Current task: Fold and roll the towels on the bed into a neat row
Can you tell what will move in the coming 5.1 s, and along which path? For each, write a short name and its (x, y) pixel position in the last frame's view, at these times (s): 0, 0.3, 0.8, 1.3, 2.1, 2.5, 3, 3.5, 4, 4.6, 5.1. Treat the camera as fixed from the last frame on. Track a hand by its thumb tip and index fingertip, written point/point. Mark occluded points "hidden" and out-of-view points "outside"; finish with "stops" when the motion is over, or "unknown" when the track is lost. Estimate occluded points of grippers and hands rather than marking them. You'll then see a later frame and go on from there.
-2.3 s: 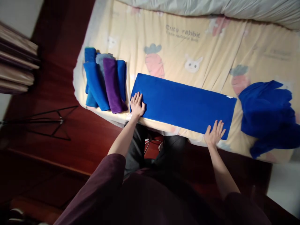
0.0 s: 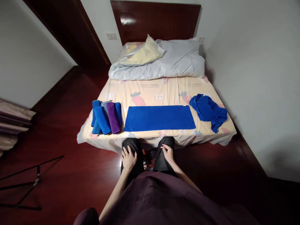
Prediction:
blue towel with white tag: (160, 118) (160, 118) (160, 118) (159, 120) (158, 120) (159, 119) (162, 119) (166, 112) (168, 106) (157, 120) (152, 126)
left hand: (135, 152)/(128, 146) (135, 149)/(133, 143) (157, 117)/(158, 116) (160, 107)/(161, 106) (159, 105)/(160, 104) (159, 104)/(161, 102) (157, 100)/(160, 97) (154, 86)/(156, 85) (142, 81)/(142, 82) (125, 102)/(125, 101) (122, 107)/(120, 106)
right hand: (163, 146)/(161, 145) (160, 136)/(159, 136) (158, 130)/(158, 130) (160, 129)/(159, 129) (160, 130)/(159, 130) (161, 131)/(160, 131) (168, 134)/(166, 134) (188, 116)/(186, 115) (194, 100)/(198, 98) (186, 117)/(189, 111) (175, 110)/(178, 107)

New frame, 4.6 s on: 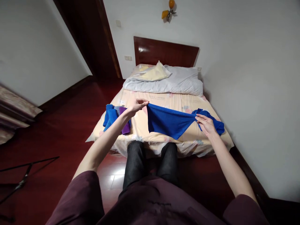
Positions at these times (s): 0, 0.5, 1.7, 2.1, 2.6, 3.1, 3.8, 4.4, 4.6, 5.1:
blue towel with white tag: (170, 121) (163, 126) (158, 123) (159, 124) (159, 124) (159, 128) stops
left hand: (151, 103)/(148, 103) (144, 107)/(141, 107) (147, 132)/(145, 132) unknown
right hand: (195, 118)/(196, 115) (184, 114)/(186, 112) (169, 132)/(173, 134) (171, 133)/(175, 135) (170, 134)/(174, 135) (171, 139)/(175, 139) (168, 122)/(171, 123) unknown

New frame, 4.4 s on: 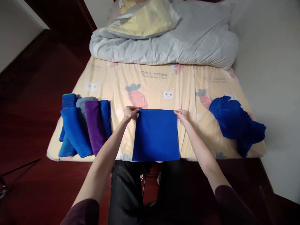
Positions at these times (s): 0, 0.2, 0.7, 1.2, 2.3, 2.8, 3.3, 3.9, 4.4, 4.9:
left hand: (139, 109)/(139, 109) (139, 105)/(138, 105) (150, 116)/(146, 107) (142, 146)/(140, 135) (135, 166)/(135, 154) (133, 164)/(136, 156) (131, 163)/(138, 157) (129, 160)/(136, 153) (131, 156)/(132, 154) (131, 156)/(131, 154)

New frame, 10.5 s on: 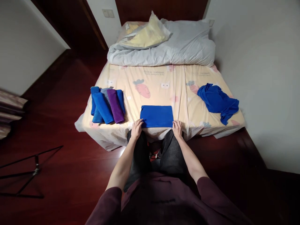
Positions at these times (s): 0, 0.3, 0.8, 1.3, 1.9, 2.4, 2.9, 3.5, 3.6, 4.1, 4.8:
left hand: (141, 125)/(144, 123) (141, 127)/(146, 123) (146, 127)/(146, 120) (141, 128)/(146, 120) (140, 127)/(146, 121) (139, 127)/(143, 120) (138, 124)/(140, 119) (139, 122)/(139, 119) (139, 122)/(139, 119) stops

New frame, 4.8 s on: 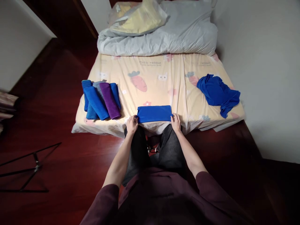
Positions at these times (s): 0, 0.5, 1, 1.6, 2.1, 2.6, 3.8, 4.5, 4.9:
blue towel with white tag: (154, 114) (154, 114) (154, 113) (153, 114) (153, 117) (153, 117) (154, 116) (152, 106) (129, 99)
right hand: (172, 116)/(171, 113) (169, 120)/(164, 116) (169, 119)/(165, 114) (169, 116)/(169, 114) (169, 114)/(169, 114) (170, 113)/(168, 116) (170, 113)/(170, 112) (144, 103)/(147, 96) (113, 93)/(124, 88)

